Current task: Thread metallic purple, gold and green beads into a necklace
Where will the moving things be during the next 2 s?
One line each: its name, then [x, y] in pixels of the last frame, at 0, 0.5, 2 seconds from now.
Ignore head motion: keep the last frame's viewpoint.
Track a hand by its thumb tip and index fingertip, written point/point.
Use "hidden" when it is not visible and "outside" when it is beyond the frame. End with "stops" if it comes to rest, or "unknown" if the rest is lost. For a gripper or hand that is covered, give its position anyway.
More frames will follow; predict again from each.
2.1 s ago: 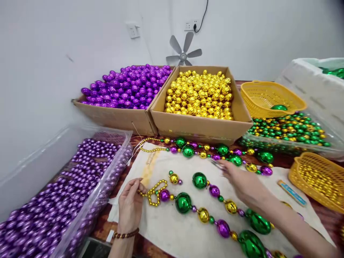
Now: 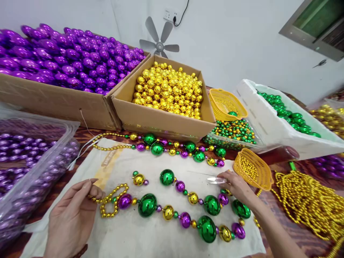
small metal thread snips: [217, 181] [224, 185] [224, 185]
left hand: [94, 185]/[95, 180] [95, 182]/[97, 178] [137, 174]/[139, 176]
right hand: [222, 182]/[218, 179] [153, 168]/[152, 170] [119, 142]/[114, 135]

